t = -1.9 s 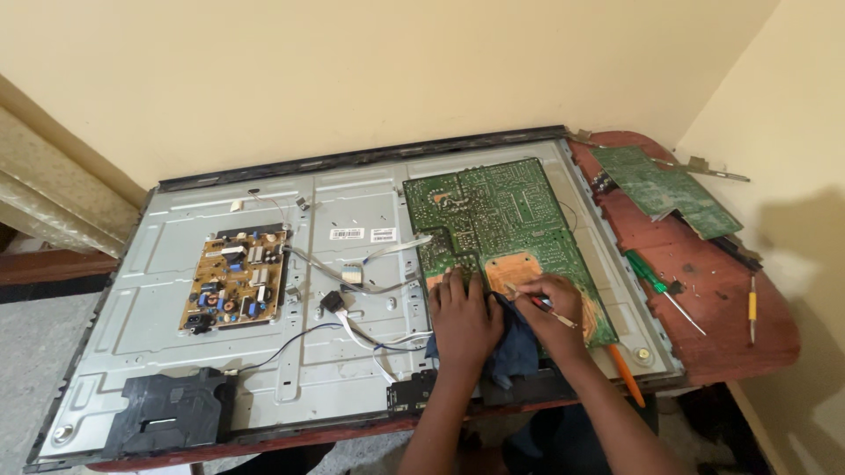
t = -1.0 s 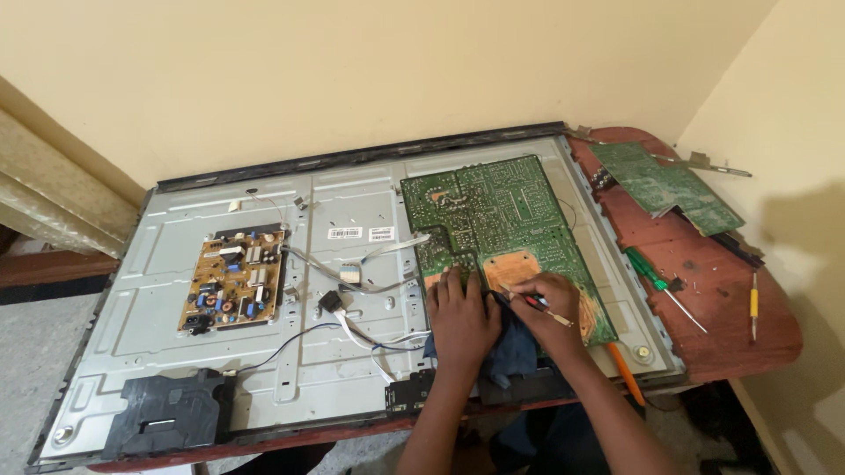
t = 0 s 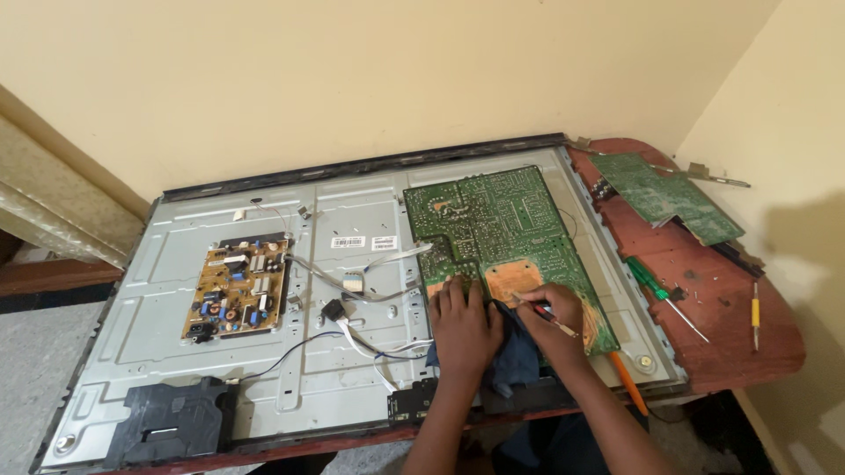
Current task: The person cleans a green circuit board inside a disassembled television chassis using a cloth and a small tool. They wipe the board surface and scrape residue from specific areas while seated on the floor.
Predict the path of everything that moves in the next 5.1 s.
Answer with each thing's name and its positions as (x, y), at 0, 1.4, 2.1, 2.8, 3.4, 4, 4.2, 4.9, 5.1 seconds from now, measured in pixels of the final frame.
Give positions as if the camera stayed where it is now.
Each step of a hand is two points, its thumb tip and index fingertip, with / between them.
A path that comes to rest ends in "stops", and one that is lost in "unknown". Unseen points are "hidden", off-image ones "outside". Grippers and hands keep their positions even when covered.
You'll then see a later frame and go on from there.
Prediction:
small red-handled scraper tool: (547, 314) (553, 315) (554, 317) (556, 315) (562, 285) (564, 287) (564, 282) (558, 284) (560, 287)
left hand: (492, 305)/(473, 278) (492, 306)/(473, 279) (492, 308)/(473, 281) (491, 307)/(473, 281) (489, 312)/(482, 279) (492, 317)/(499, 288) stops
right hand: (522, 302)/(527, 298) (522, 299)/(528, 298) (524, 299)/(530, 299) (527, 298)/(531, 295) (539, 277)/(542, 268) (537, 277)/(539, 270) stops

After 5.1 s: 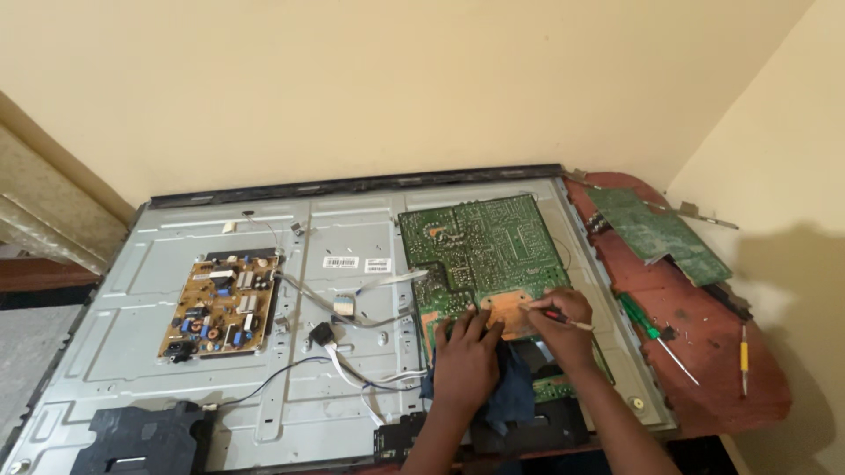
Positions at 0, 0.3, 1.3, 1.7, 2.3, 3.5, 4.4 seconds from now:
small red-handled scraper tool: (558, 318) (559, 315) (563, 314) (561, 312) (562, 313) (540, 272) (537, 287)
right hand: (530, 307)/(535, 302) (528, 303)/(534, 299) (534, 300)/(538, 295) (535, 306)/(540, 304) (534, 302)/(537, 296) (530, 290)/(529, 284) (532, 302)/(534, 293)

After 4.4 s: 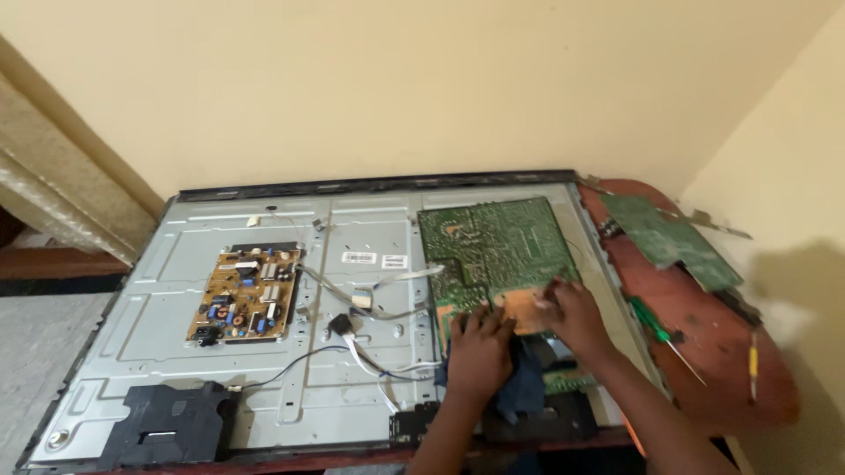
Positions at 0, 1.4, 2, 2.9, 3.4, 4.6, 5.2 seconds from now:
small red-handled scraper tool: (549, 289) (537, 323) (538, 325) (541, 318) (542, 316) (532, 330) (518, 318)
right hand: (545, 304)/(547, 295) (517, 309)/(523, 304) (515, 312)/(518, 307) (515, 316)/(517, 312) (511, 315)/(512, 307) (532, 337)/(528, 314) (533, 333)/(517, 308)

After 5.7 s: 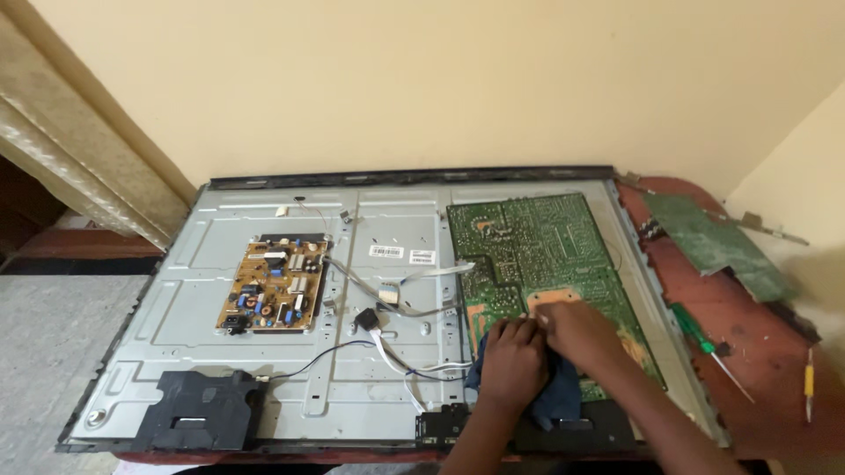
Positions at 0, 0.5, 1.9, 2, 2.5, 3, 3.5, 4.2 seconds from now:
small red-handled scraper tool: (535, 318) (530, 314) (529, 304) (535, 311) (605, 338) (582, 399) (571, 415) (623, 340)
right hand: (546, 325)/(541, 317) (536, 321)/(537, 305) (532, 307)/(541, 311) (532, 305)/(538, 302) (608, 351)/(612, 327) (587, 418)/(579, 391) (578, 431)/(569, 416) (641, 356)/(625, 326)

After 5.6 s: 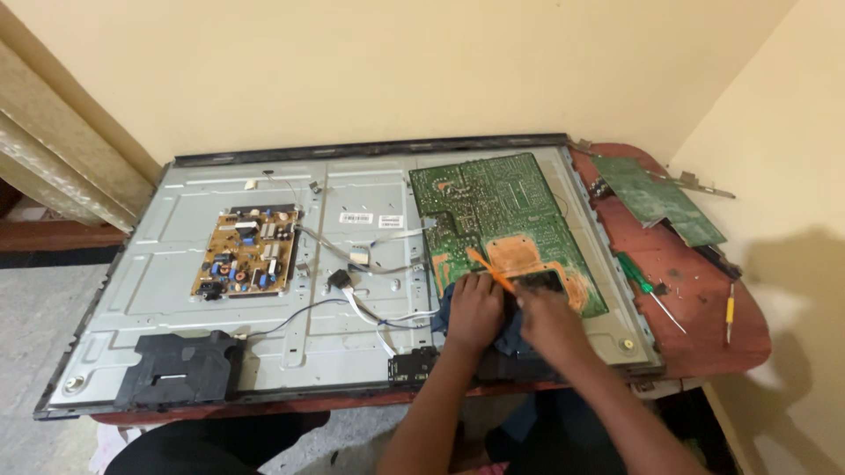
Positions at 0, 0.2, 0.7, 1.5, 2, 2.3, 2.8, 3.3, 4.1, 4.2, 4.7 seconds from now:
small red-handled scraper tool: hidden hidden hidden hidden hidden hidden (620, 310) (542, 266) stops
orange toothbrush: (494, 273) (517, 267) (536, 275) (531, 296) (614, 308) (624, 323) (593, 336) stops
left hand: (496, 296)/(494, 288) (494, 299)/(494, 291) (494, 298)/(492, 288) (494, 298)/(493, 294) (492, 298)/(492, 289) (495, 296)/(494, 289) (493, 295)/(494, 289) (490, 291)/(487, 262) (490, 293)/(481, 253) stops
right hand: (539, 299)/(532, 282) (545, 302)/(535, 281) (571, 293)/(580, 279) (566, 324)/(567, 300) (627, 357)/(621, 341) (638, 350)/(637, 329) (629, 325)/(632, 306) (529, 262)/(538, 264) (526, 266)/(530, 261) (524, 266)/(528, 260) (527, 260)/(526, 253)

